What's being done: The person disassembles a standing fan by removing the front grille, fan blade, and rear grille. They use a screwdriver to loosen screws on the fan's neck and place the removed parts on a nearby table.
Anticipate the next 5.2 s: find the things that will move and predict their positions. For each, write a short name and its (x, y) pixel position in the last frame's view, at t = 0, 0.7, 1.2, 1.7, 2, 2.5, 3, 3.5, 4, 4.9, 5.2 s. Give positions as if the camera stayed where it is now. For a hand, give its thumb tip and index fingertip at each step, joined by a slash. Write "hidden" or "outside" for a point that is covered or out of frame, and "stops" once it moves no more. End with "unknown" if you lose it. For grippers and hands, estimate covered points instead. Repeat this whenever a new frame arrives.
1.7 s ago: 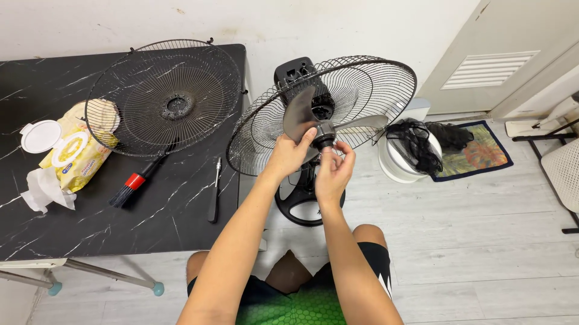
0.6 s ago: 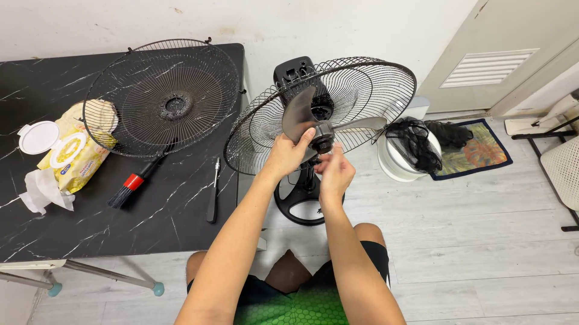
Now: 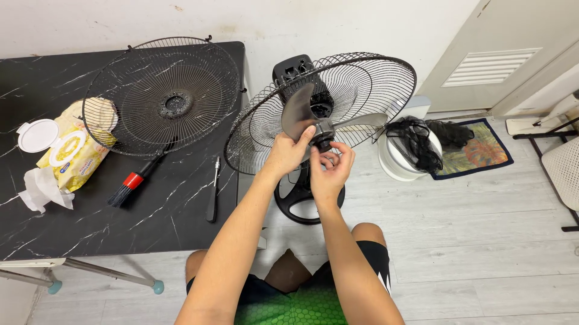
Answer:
black blade cap knob: (323, 142) (324, 142) (325, 143) (325, 143) (326, 143) (330, 154) (330, 146) (330, 145) (331, 149) (325, 162) (315, 166)
grey three-blade fan propeller: (321, 130) (322, 130) (323, 130) (323, 130) (324, 130) (324, 130) (323, 132) (324, 134) (324, 138) (315, 153) (303, 159)
left hand: (311, 130)/(313, 125) (314, 128)/(315, 122) (313, 128)/(314, 122) (313, 129)/(315, 122) (314, 129)/(316, 123) (313, 129)/(315, 123) (316, 135)/(314, 129) (315, 135)/(318, 132) (325, 147)/(316, 136) (322, 167)/(313, 133) (305, 167)/(309, 142)
right hand: (320, 145)/(337, 140) (334, 143)/(328, 145) (318, 145)/(340, 137) (318, 147)/(335, 138) (319, 142)/(336, 135) (316, 144)/(328, 137) (307, 148)/(333, 118) (311, 149)/(337, 122) (312, 155)/(338, 128) (305, 170)/(328, 143) (295, 173)/(314, 147)

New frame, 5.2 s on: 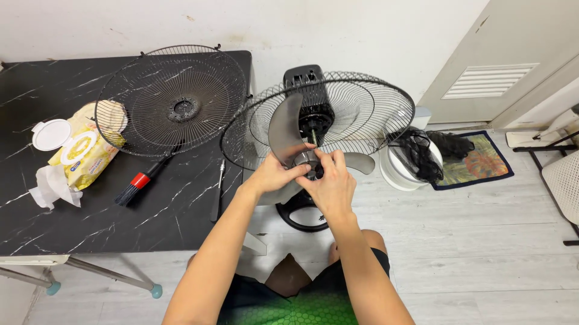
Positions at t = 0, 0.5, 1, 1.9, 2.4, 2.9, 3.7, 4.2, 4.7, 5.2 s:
black blade cap knob: (318, 170) (292, 178) (229, 183) (138, 180) (162, 116) (180, 113) (207, 110) (223, 108) stops
grey three-blade fan propeller: (306, 162) (282, 177) (224, 181) (152, 176) (162, 119) (176, 114) (182, 112) stops
left hand: (307, 171)/(312, 147) (282, 188)/(293, 162) (232, 196)/(231, 160) (136, 170)/(154, 146) (144, 115)/(155, 109) (163, 108)/(175, 113) (178, 102)/(173, 91) (267, 159)/(261, 146) (311, 151)/(316, 139) (295, 98)/(316, 67)
right hand: (298, 176)/(317, 151) (279, 195)/(285, 168) (212, 196)/(208, 173) (137, 198)/(123, 179) (156, 133)/(151, 108) (175, 131)/(170, 103) (161, 128)/(159, 110) (250, 177)/(246, 164) (326, 137)/(343, 133) (311, 125)/(330, 122)

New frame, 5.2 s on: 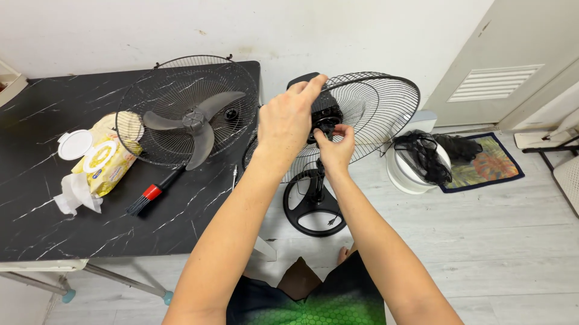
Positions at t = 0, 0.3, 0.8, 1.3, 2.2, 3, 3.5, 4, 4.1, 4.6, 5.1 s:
left hand: (301, 103)/(320, 74) (295, 100)/(315, 72) (314, 125)/(318, 107) (313, 127)/(317, 141) (312, 127)/(316, 142) (312, 130)/(319, 144) (309, 130)/(318, 144) (310, 135)/(331, 139) (310, 135)/(333, 138) (319, 128)/(320, 147) (321, 130)/(317, 152)
right hand: (317, 129)/(335, 126) (313, 130)/(329, 126) (324, 125)/(333, 128) (332, 123)/(323, 139) (331, 126)/(325, 141) (319, 129)/(330, 131) (316, 127)/(331, 128) (312, 135)/(329, 128) (310, 138)/(323, 131) (342, 129)/(326, 139) (326, 129)/(327, 132)

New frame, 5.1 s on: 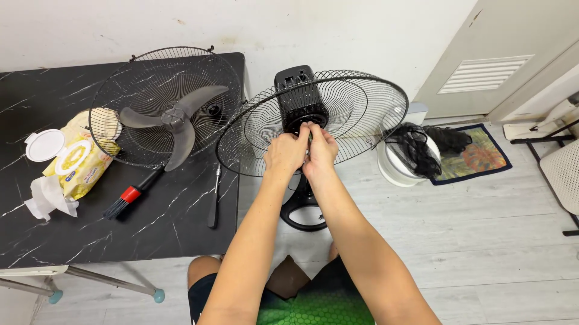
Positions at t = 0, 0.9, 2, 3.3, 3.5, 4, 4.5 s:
left hand: (306, 125)/(302, 147) (299, 125)/(306, 147) (301, 121)/(301, 142) (295, 119)/(302, 136) (302, 119)/(303, 143) (305, 124)/(305, 143) (296, 130)/(318, 136)
right hand: (312, 123)/(313, 126) (307, 123)/(318, 123) (321, 124)/(308, 132) (304, 136)/(306, 121) (308, 132)/(323, 122) (313, 119)/(320, 123) (298, 130)/(310, 119)

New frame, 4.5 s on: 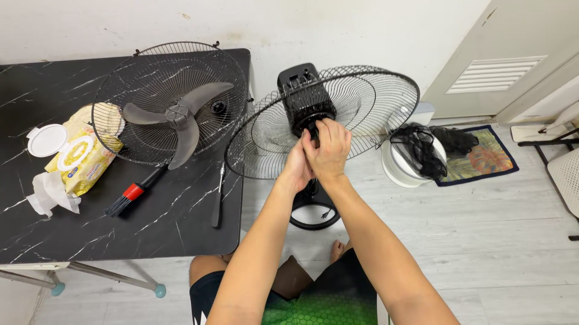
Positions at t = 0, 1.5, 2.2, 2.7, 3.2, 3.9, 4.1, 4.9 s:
left hand: (302, 132)/(324, 138) (296, 130)/(305, 138) (306, 132)/(311, 140) (300, 132)/(307, 141) (296, 122)/(317, 138) (298, 120)/(318, 138) (299, 120)/(314, 135) (301, 120)/(317, 133)
right hand: (305, 132)/(318, 121) (308, 139)/(309, 127) (319, 123)/(323, 127) (305, 143)/(310, 136) (320, 125)/(315, 135) (328, 125)/(316, 136) (315, 128)/(319, 130) (312, 135)/(320, 132)

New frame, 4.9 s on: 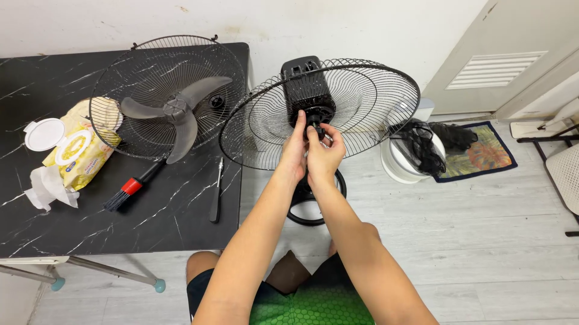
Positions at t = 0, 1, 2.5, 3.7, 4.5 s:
black wire rear grille: (318, 115) (317, 118) (335, 147) (235, 144) (189, 107)
black plastic locking ring: (314, 124) (316, 148) hidden (239, 155) (188, 157)
left hand: (300, 114)/(317, 127) (296, 115)/(313, 127) (242, 147)/(230, 136) (122, 162)/(141, 159) (102, 160)/(127, 153)
right hand: (311, 129)/(319, 126) (328, 148)/(322, 150) (372, 81)/(385, 77) (236, 152)/(231, 150) (193, 150)/(195, 140)

